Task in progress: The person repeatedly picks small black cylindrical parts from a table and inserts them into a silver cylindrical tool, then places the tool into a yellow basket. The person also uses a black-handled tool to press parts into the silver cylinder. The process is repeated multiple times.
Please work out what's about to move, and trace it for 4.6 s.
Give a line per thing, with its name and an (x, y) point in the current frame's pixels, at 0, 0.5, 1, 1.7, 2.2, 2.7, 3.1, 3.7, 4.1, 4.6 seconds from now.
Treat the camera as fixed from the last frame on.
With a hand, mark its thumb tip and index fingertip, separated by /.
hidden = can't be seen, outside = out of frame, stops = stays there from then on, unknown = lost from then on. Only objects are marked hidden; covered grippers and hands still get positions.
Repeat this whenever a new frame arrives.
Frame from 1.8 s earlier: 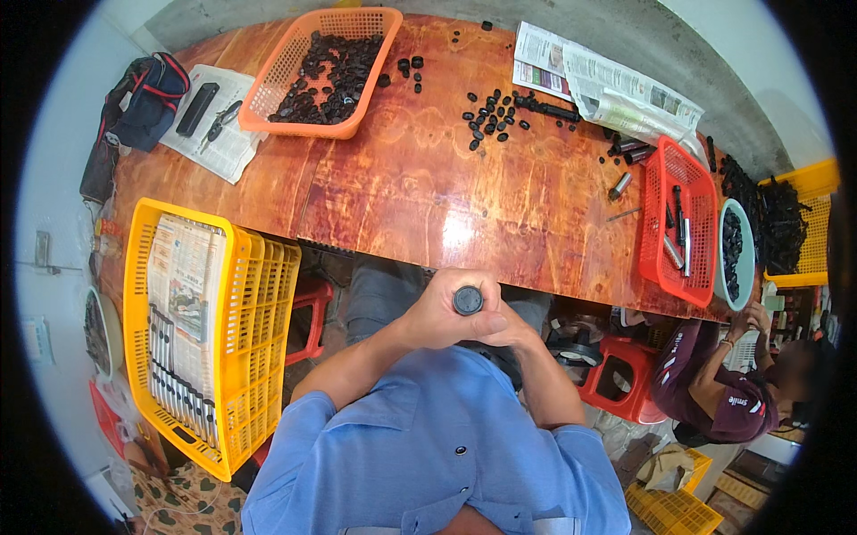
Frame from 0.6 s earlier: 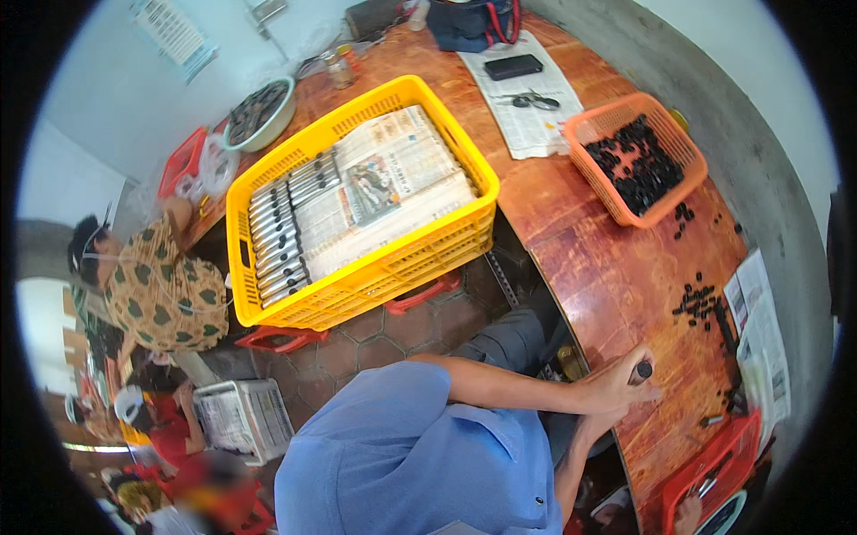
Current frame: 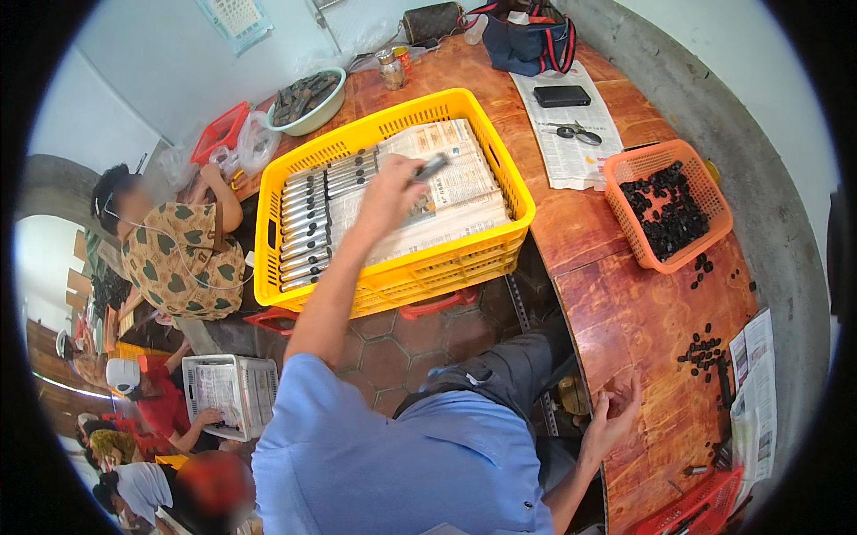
silver flashlight tube: (426, 171) (352, 191) hidden hidden hidden hidden hidden hidden hidden hidden
silver flashlight tube: (677, 530) (677, 530) (677, 530) (677, 530) (676, 527) (681, 464) (657, 419) (648, 400) (650, 412) (644, 404)
small black oval button: (694, 369) (694, 369) (694, 369) (694, 369) (694, 369) (694, 369) (694, 369) (694, 369) (687, 377) (680, 386)
left hand: (425, 186)/(423, 166) (357, 193)/(359, 188) (345, 185)/(341, 172) (375, 150)/(366, 140) (560, 305)/(575, 305) (633, 446)/(647, 437) (642, 412)/(649, 408) (641, 389)/(652, 385) (628, 410)/(642, 408) (638, 394)/(650, 389)
right hand: (607, 395)/(634, 375) (605, 402)/(624, 389) (594, 404)/(604, 394) (678, 533)/(679, 530) outside (642, 478)/(657, 477) (616, 434)/(638, 432) (690, 377)/(698, 376) (687, 374)/(688, 374) (688, 381)/(690, 383)

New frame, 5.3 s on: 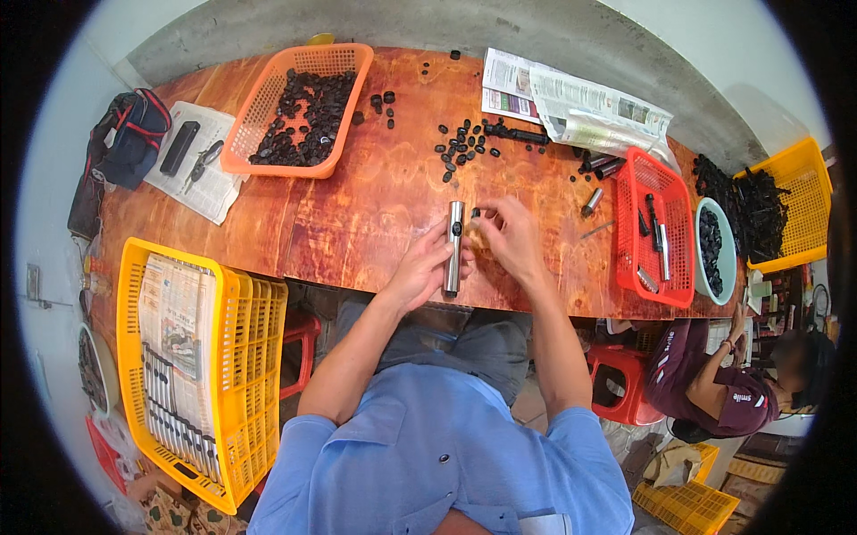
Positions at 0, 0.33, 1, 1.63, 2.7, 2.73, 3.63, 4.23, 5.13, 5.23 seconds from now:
silver flashlight tube: (454, 247) (454, 251) (451, 290) (463, 282) (484, 242) (484, 242) (474, 245) (475, 253) (469, 266) (471, 267)
small black oval button: (475, 213) (459, 233) (467, 250) (475, 266) hidden hidden hidden hidden hidden hidden
left hand: (453, 241)/(460, 218) (451, 240)/(461, 220) (460, 259)/(477, 279) (470, 267)/(480, 275) (475, 252)/(483, 232) (475, 252)/(482, 233) (472, 254)/(478, 235) (470, 260)/(476, 242) (467, 276)/(480, 258) (467, 277)/(479, 260)
right hand: (479, 222)/(483, 210) (466, 242)/(468, 228) (473, 249)/(470, 247) (493, 242)/(486, 232) (501, 245)/(500, 233) (501, 246)/(500, 234) (486, 200)/(502, 182) (484, 207)/(503, 187) (471, 291)/(473, 262) (467, 295)/(470, 268)

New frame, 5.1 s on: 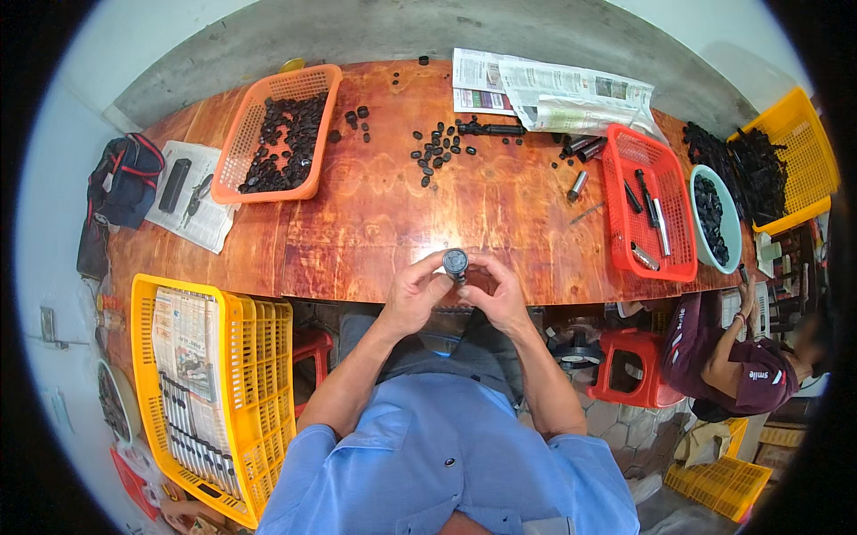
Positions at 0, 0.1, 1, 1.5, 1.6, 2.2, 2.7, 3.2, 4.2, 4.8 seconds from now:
silver flashlight tube: (457, 266) (459, 267) (453, 304) (459, 304) (455, 304) (444, 290) (432, 294) (295, 300) (196, 411) hidden
left hand: (452, 276)/(464, 257) (452, 277)/(464, 259) (481, 295)/(479, 291) (488, 293)/(475, 314) (482, 291)/(470, 315) (414, 240)/(453, 248) (428, 282)/(438, 281) (315, 322)/(304, 305) (199, 412)/(193, 406) (175, 407)/(164, 399)
right hand: (461, 291)/(460, 262) (458, 295)/(459, 268) (445, 307)/(450, 293) (439, 332)/(440, 312) (434, 338)/(437, 316) (431, 326)/(443, 332) (419, 328)/(420, 326) (401, 340)/(385, 312) (421, 325)/(415, 317) (473, 298)/(471, 289)

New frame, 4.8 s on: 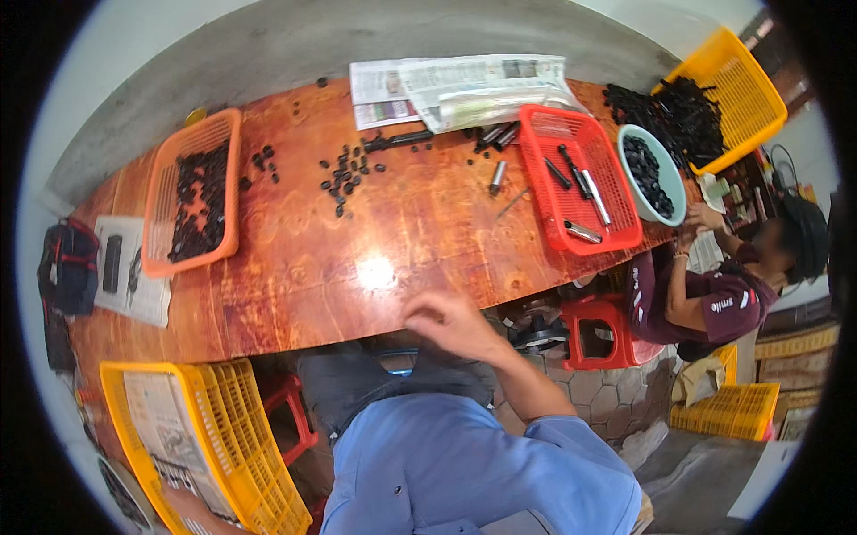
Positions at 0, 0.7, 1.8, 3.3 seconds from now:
silver flashlight tube: (583, 233) (577, 225) (378, 276) (376, 276)
left hand: (175, 485)/(163, 479) (335, 330)/(334, 323) (370, 269)/(381, 263) (367, 268)/(379, 261)
right hand: (413, 319)/(410, 310) (580, 225)/(582, 218) (396, 294)/(393, 273) (398, 219)/(399, 206)

